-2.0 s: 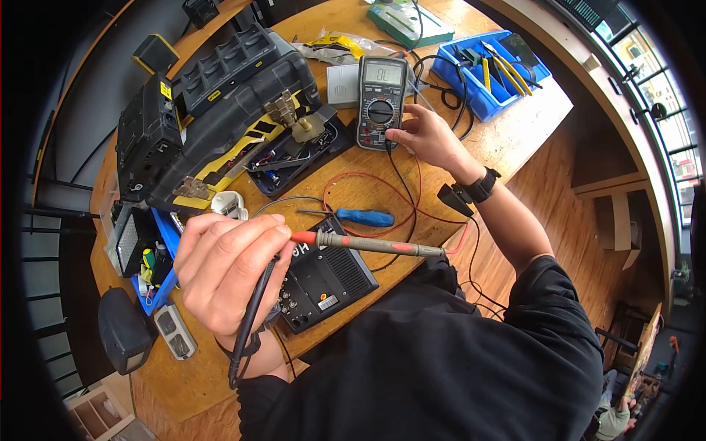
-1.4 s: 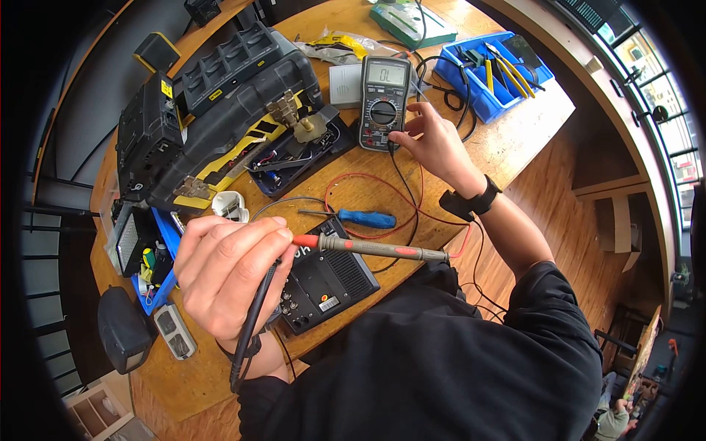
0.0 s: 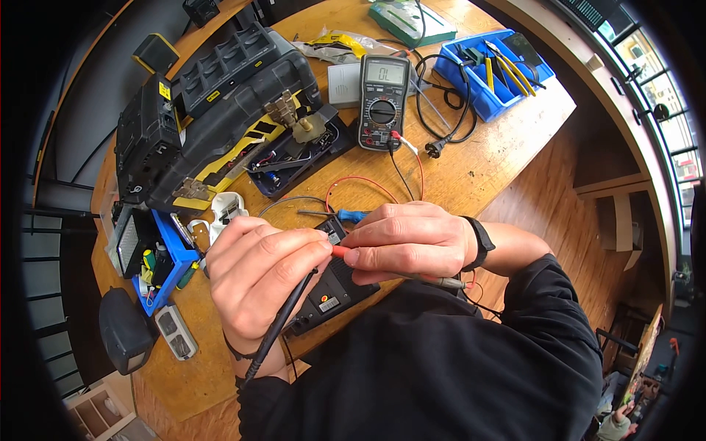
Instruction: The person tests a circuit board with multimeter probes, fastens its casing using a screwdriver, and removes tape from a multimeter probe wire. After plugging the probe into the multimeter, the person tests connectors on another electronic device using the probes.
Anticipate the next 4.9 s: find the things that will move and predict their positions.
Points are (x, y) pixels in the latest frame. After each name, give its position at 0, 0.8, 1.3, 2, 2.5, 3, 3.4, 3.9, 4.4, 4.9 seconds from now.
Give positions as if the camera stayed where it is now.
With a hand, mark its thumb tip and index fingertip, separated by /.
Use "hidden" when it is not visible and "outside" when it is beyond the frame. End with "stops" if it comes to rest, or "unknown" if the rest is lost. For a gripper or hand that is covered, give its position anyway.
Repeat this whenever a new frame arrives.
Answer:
digital multimeter: (383, 103) (383, 103) (383, 103) (383, 103) (383, 103) (383, 103) (383, 103) (383, 103) (380, 110) (379, 123)
black test probe with black lead: (279, 321) (263, 331) (265, 328) (268, 333) (266, 331) (265, 332) (264, 331) stops
left hand: (331, 252)/(326, 241) (320, 256)/(310, 246) (314, 253)/(310, 243) (315, 257)/(313, 244) (312, 257)/(309, 244) (316, 258)/(311, 244) (322, 255)/(315, 246) (309, 258)/(309, 242) (309, 251)/(310, 236) (313, 252)/(310, 239)
right hand: (359, 276)/(350, 255) (391, 165)/(396, 142) (401, 143)/(409, 142) (400, 145)/(408, 141) (392, 139)/(395, 131) (403, 142)/(399, 131) (395, 138)/(396, 130) (393, 139)/(391, 126) (396, 144)/(396, 135) (398, 159)/(400, 149)

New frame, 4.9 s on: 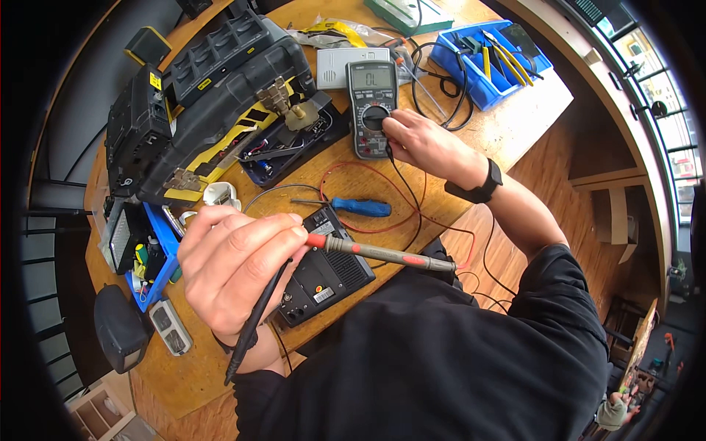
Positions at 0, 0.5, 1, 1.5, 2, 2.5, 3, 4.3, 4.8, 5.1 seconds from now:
digital multimeter: (374, 109) (387, 140) (388, 141) stops
red and grey test probe with red lead: (381, 252) (389, 251) (383, 230) (382, 227) (383, 232) stops
black test probe with black lead: (254, 320) (262, 312) (262, 286) (266, 279) (267, 286) (268, 286) (266, 286) stops
left hand: (307, 241)/(303, 227) (311, 237)/(310, 220) (319, 221)/(312, 205) (314, 218)/(309, 199) (316, 222)/(311, 204) (314, 225)/(311, 204) (314, 222)/(310, 203) (311, 221)/(308, 204) stops
right hand: (393, 146)/(395, 136) (410, 176)/(410, 163) (408, 174)/(413, 164) (404, 177)/(408, 166) (405, 173)/(409, 166) (407, 174)/(410, 167) (406, 181)/(405, 169) (407, 174)/(408, 165) stops

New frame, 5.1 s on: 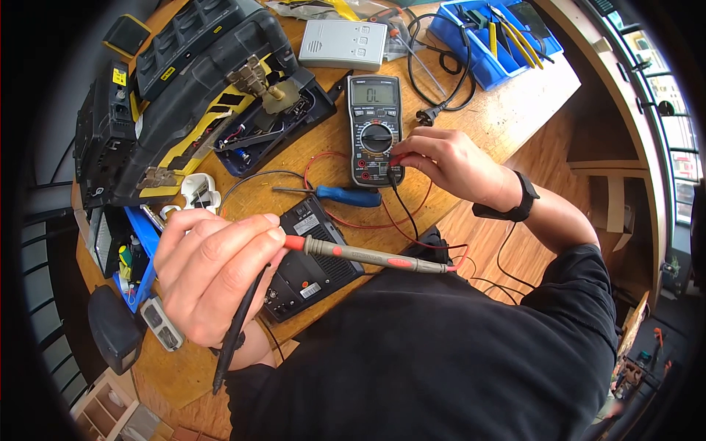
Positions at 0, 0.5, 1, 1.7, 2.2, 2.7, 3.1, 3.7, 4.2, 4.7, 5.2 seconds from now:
red and grey test probe with red lead: (366, 256) (362, 255) (358, 256) (354, 256) (352, 256) (360, 262) (396, 273) (402, 271) (402, 275) stops
black test probe with black lead: (236, 326) (236, 329) (233, 331) (231, 330) (228, 329) (233, 336) (282, 341) (292, 333) (298, 336) (291, 342) (284, 346)
left hand: (283, 241)/(278, 226) (289, 243)/(280, 227) (274, 246)/(272, 230) (285, 243)/(272, 231) (283, 244)/(269, 229) (284, 250)/(275, 235) (337, 257)/(338, 242) (354, 267)/(349, 240) (354, 264)/(354, 244) (349, 267)/(343, 247) (345, 267)/(339, 247)
right hand: (403, 164)/(396, 153) (377, 163)/(378, 154) (370, 168)/(369, 159) (367, 166)/(368, 159) (363, 172)/(362, 167) (378, 172)/(372, 156) (385, 308)/(378, 278) (386, 277)/(389, 266) (382, 283)/(384, 271) (394, 200)/(406, 172) (423, 164)/(423, 155)

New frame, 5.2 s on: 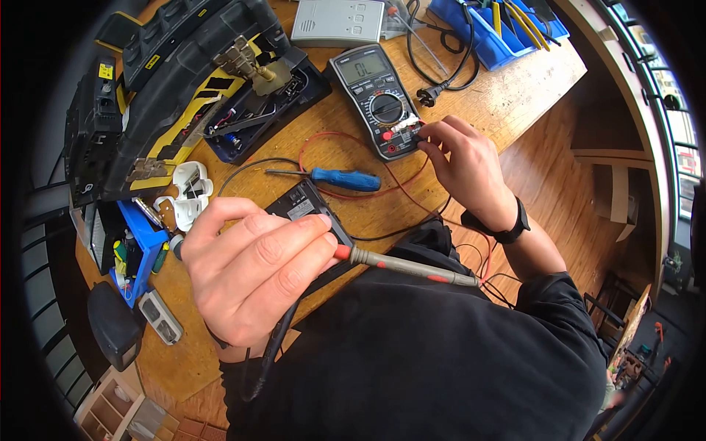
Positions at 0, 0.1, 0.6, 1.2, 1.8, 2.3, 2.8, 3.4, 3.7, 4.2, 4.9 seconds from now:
black test probe with black lead: (276, 342) (276, 340) (277, 342) (276, 341) (276, 340) (282, 347) (282, 344) (290, 328) (293, 322) (300, 325) (283, 350)
left hand: (337, 257)/(329, 235) (339, 257)/(330, 235) (340, 260)/(331, 238) (338, 261)/(329, 238) (332, 257)/(328, 234) (344, 258)/(339, 237) (360, 272)/(352, 249) (357, 252)/(353, 228) (359, 256)/(351, 226) (355, 251)/(356, 226) (345, 260)/(340, 239)
right hand: (424, 144)/(424, 135) (428, 141)/(428, 132) (414, 141)/(426, 133) (413, 148)/(409, 132) (399, 149)/(400, 142) (403, 156)/(402, 137) (385, 267)/(386, 252) (390, 265)/(392, 266) (393, 268)/(394, 265) (388, 265)/(387, 259) (398, 145)/(391, 125)

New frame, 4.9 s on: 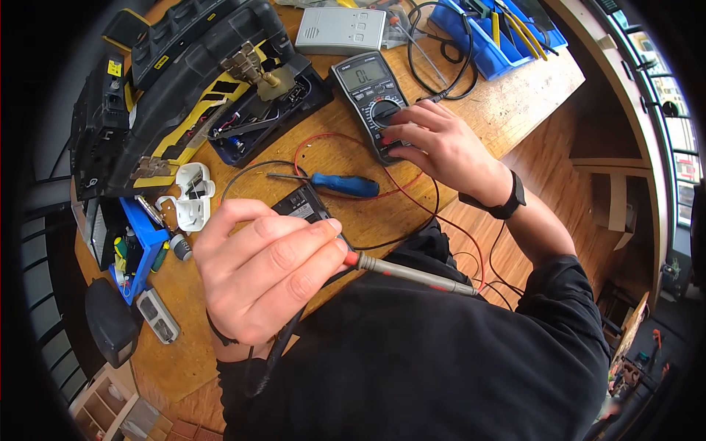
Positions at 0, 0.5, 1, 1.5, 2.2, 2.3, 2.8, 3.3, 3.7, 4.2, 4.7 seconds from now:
red and grey test probe with red lead: (409, 275) (403, 263) (405, 265) (399, 271) (406, 282) (408, 284) (410, 285) (407, 287) (406, 292) (406, 294) (395, 294)
black test probe with black lead: (280, 344) (278, 333) (280, 334) (273, 343) (280, 351) (278, 354) (280, 356) (278, 357) (276, 364) (277, 361) (263, 369)
left hand: (342, 260)/(338, 239) (340, 252)/(335, 229) (341, 254)/(336, 232) (338, 260)/(331, 240) (343, 267)/(337, 249) (342, 269)/(336, 251) (340, 271)/(338, 250) (338, 273)/(336, 253) (338, 276)/(334, 258) (342, 278)/(338, 260) (329, 277)/(320, 261)
right hand: (396, 152)/(390, 133) (401, 149)/(390, 137) (392, 145)/(397, 138) (387, 145)/(392, 136) (386, 143)/(397, 131) (385, 143)/(396, 131) (388, 141)/(394, 127) (387, 139)/(392, 125) (369, 144)/(375, 131) (369, 141)/(374, 130) (362, 141)/(369, 130)

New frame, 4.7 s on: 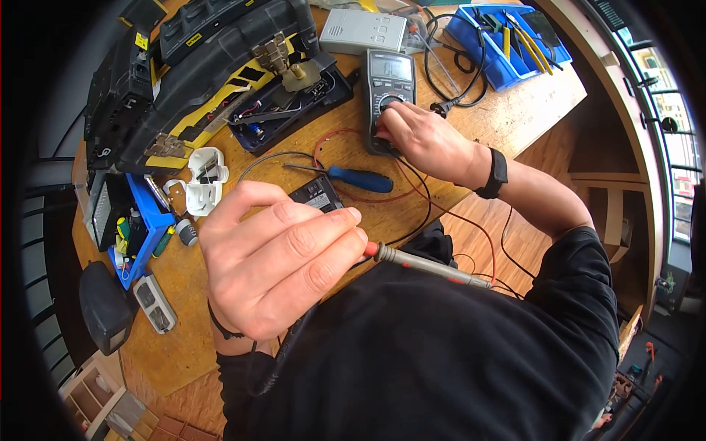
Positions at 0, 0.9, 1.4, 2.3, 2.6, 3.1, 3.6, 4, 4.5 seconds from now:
red and grey test probe with red lead: (426, 266) (427, 265) (424, 263) (429, 268) (428, 268) (420, 269) (420, 283) (423, 287) (424, 288)
black test probe with black lead: (288, 344) (290, 339) (288, 337) (288, 344) (287, 347) (281, 354) (281, 367) (280, 369) (277, 374)
left hand: (360, 251)/(358, 231) (356, 249)/(360, 230) (355, 246)/(359, 226) (359, 251)/(361, 233) (362, 251)/(360, 230) (352, 251)/(349, 233) (348, 265)/(347, 250) (354, 269)/(348, 252) (352, 271)/(348, 252)
right hand: (382, 137)/(389, 127) (413, 132)/(409, 123) (410, 129)/(411, 119) (409, 130)/(410, 124) (373, 162)/(371, 139) (386, 156)/(382, 147) (394, 157)/(390, 148) (402, 153)/(400, 144) (397, 147)/(396, 137)

